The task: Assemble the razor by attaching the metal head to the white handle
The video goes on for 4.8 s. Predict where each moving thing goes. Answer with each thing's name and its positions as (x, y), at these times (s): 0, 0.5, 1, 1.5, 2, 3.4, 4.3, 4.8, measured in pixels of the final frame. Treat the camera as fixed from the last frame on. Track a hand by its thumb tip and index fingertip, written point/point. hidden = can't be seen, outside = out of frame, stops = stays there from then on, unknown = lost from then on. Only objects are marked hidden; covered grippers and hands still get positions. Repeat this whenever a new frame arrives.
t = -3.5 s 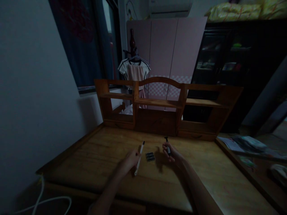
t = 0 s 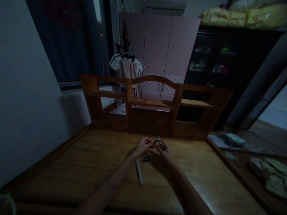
razor handle: (161, 145) (162, 145) (159, 146) (157, 148) stops
right hand: (157, 146)/(156, 142) (157, 145)/(156, 142) (159, 145)/(159, 153) (157, 147)/(160, 155) (157, 148)/(161, 156) (156, 150)/(154, 155) stops

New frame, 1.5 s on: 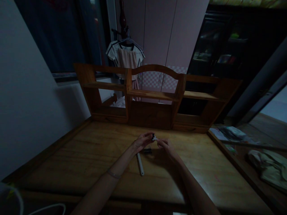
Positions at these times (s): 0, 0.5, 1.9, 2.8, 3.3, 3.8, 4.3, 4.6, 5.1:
right hand: (158, 140)/(161, 148) (159, 141)/(162, 148) (158, 143)/(156, 147) (158, 144)/(155, 149) (159, 142)/(156, 147) stops

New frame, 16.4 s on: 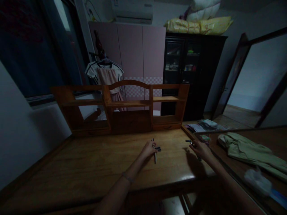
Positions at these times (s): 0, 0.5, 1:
white long-handled brush: (154, 152) (181, 152) (180, 151)
pair of spare razor heads: (158, 149) (185, 149) (184, 148)
left hand: (157, 152)/(156, 145) (185, 152)/(182, 144) (183, 151)/(181, 145)

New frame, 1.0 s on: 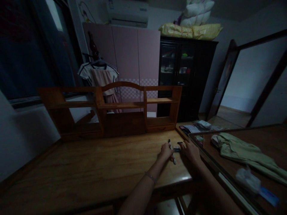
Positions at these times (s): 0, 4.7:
left hand: (175, 152)/(174, 147) (108, 175)/(108, 190)

